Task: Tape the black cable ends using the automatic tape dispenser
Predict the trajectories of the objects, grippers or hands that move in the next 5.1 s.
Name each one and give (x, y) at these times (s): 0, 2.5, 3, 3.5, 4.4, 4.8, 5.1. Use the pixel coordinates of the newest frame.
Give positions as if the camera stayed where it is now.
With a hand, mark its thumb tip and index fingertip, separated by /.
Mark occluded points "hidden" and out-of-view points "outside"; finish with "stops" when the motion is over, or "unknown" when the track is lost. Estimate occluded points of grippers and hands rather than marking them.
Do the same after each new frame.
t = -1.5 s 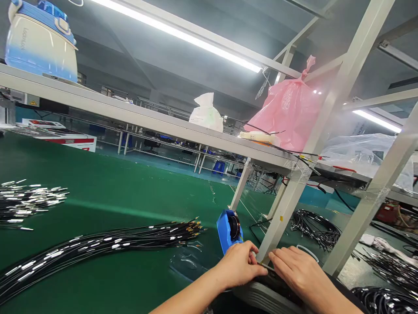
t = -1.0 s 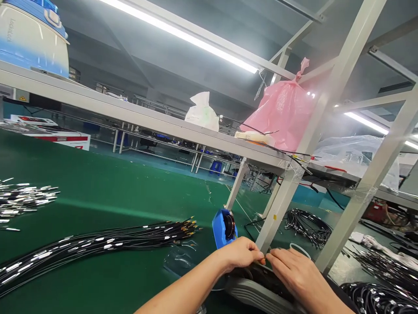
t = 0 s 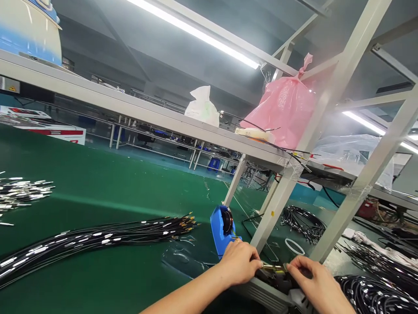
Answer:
amber tape strip: (273, 268) (271, 271) (276, 275) (278, 278) (279, 276) (281, 280) (281, 282)
left hand: (261, 261)/(260, 265) (270, 273)/(260, 269) (277, 277)/(258, 268) (277, 275)/(258, 266) (281, 278)/(258, 266) (268, 267)/(262, 270) (268, 270)/(261, 271)

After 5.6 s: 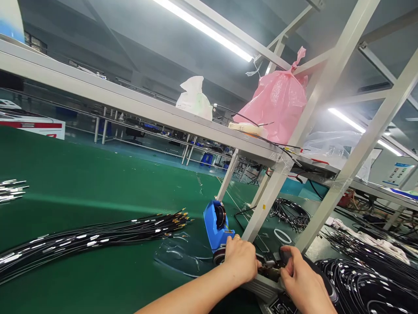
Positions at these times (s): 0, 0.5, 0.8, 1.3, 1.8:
right hand: (288, 263)/(279, 248) (287, 257)/(277, 243) (286, 252)/(273, 241) (287, 247)/(273, 238) (291, 252)/(282, 247)

